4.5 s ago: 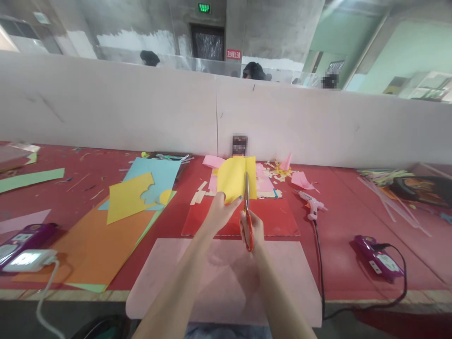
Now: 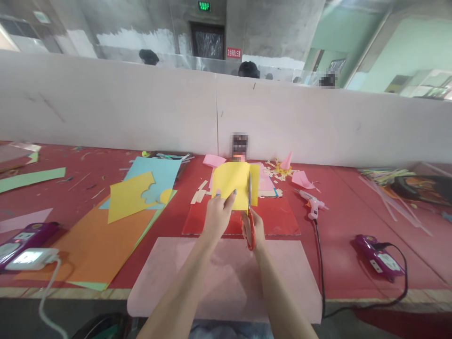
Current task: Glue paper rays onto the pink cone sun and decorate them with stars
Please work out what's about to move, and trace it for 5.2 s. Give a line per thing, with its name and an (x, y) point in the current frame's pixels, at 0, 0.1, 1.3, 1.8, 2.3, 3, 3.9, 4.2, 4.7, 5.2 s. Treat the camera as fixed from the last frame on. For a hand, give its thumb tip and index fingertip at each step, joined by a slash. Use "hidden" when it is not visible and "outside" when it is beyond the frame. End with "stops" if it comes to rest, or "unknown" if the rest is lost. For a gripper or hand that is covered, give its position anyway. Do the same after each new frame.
yellow paper sheet with notched edge: (232, 185) (232, 185) (232, 185) (232, 186) (235, 193) (234, 193) (227, 193) (204, 179) (196, 176) (195, 176)
left hand: (237, 193)/(236, 204) (237, 193)/(236, 204) (237, 194)/(230, 215) (235, 195)/(232, 210) (239, 203)/(229, 221) (238, 203)/(225, 221) (231, 201)/(224, 215) (211, 189)/(208, 197) (190, 176)/(182, 173) (231, 208)/(229, 195)

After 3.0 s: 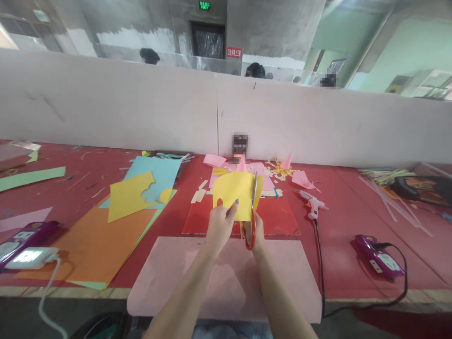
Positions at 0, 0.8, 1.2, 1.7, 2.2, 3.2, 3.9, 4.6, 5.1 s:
scissors with red and yellow handles: (253, 211) (254, 208) (253, 208) (250, 207) (253, 209) (281, 210) (281, 210) (277, 206) (274, 193)
yellow paper sheet with notched edge: (234, 193) (228, 192) (204, 179) (196, 176) stops
left hand: (238, 203)/(225, 221) (231, 201)/(224, 215) (211, 188)/(208, 197) (190, 176)/(182, 173) (231, 207)/(229, 195) (243, 215)/(245, 213) (240, 214)/(246, 207) (238, 216)/(245, 213) (242, 216)/(245, 214)
right hand: (243, 212)/(244, 221) (246, 207)/(247, 217) (244, 207)/(248, 219) (242, 207)/(244, 217) (244, 209)/(248, 219) (255, 210)/(253, 208) (257, 212)/(254, 208) (284, 220)/(286, 221) (276, 204)/(280, 208)

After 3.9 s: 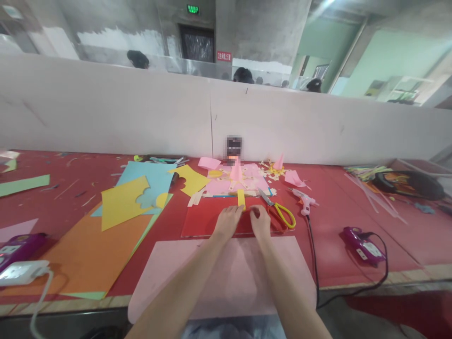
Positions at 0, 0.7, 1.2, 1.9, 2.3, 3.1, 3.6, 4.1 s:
scissors with red and yellow handles: (277, 208) (272, 206) (269, 193) (265, 183) stops
yellow paper strip: (241, 199) (239, 199) (239, 198) (235, 193) (232, 190) (247, 197) (237, 194) (236, 193)
yellow pen with clear cap: hidden hidden hidden hidden hidden (278, 193) (262, 206) (265, 209)
left hand: (238, 215)/(243, 208) (235, 217)/(242, 214) (239, 217)/(242, 215) (235, 207)/(238, 208) (235, 206)/(237, 209) (233, 208)/(238, 207) (225, 205)/(227, 204) (225, 200)/(224, 203)
right hand: (253, 212)/(250, 209) (279, 218)/(281, 219) (271, 204)/(275, 207) (246, 197)/(242, 197) (244, 195)/(243, 197) (264, 190)/(264, 191) (250, 198)/(253, 197) (250, 199)/(253, 198)

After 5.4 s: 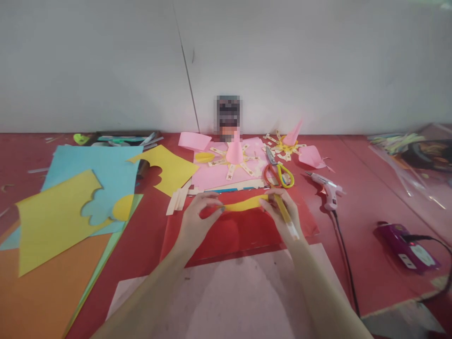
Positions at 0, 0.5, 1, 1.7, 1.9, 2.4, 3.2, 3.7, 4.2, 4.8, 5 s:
yellow paper strip: (244, 204) (233, 208) (228, 204) (245, 208) (245, 210) (243, 211) (245, 208) (243, 210) (245, 211) (248, 206) (248, 207)
yellow pen with clear cap: (285, 216) (285, 217) (264, 233) (284, 213) (277, 215) (270, 215) (274, 214) (270, 216) stops
left hand: (221, 208)/(221, 208) (230, 215)/(227, 215) (231, 214)/(226, 213) (222, 209)/(224, 205) (222, 213)/(225, 202) (220, 213)/(222, 202) (244, 234)/(251, 218) (263, 248)/(258, 221) (265, 249)/(255, 220) (262, 244)/(252, 218) (262, 244)/(251, 219)
right hand: (262, 201)/(268, 196) (260, 204)/(266, 198) (240, 224)/(246, 215) (266, 199)/(273, 198) (264, 200)/(270, 199) (260, 202)/(264, 202) (261, 201)/(265, 200) (261, 202)/(264, 203) (265, 203)/(264, 203) (266, 199)/(267, 200) (266, 199)/(267, 200)

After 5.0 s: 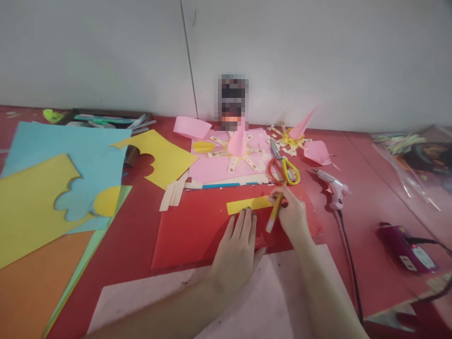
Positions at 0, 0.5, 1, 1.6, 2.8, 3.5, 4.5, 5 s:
yellow paper strip: (250, 204) (250, 204) (250, 205) (249, 206) (251, 205) (244, 206) (241, 208) (241, 209)
yellow pen with clear cap: (274, 213) (273, 210) (273, 210) (273, 209) (336, 217) (269, 199) (269, 205) (262, 202)
left hand: (265, 245)/(254, 217) (265, 245)/(255, 217) (265, 247)/(255, 218) (264, 247)/(255, 218) (265, 245)/(255, 217) (263, 248)/(250, 219) (246, 252)/(240, 238) (240, 249)/(239, 232)
right hand: (271, 197)/(271, 197) (271, 197)/(271, 196) (271, 198)/(271, 195) (271, 199)/(271, 194) (325, 184)/(300, 181) (248, 189)/(249, 199) (242, 193)/(245, 203) (236, 195)/(247, 209)

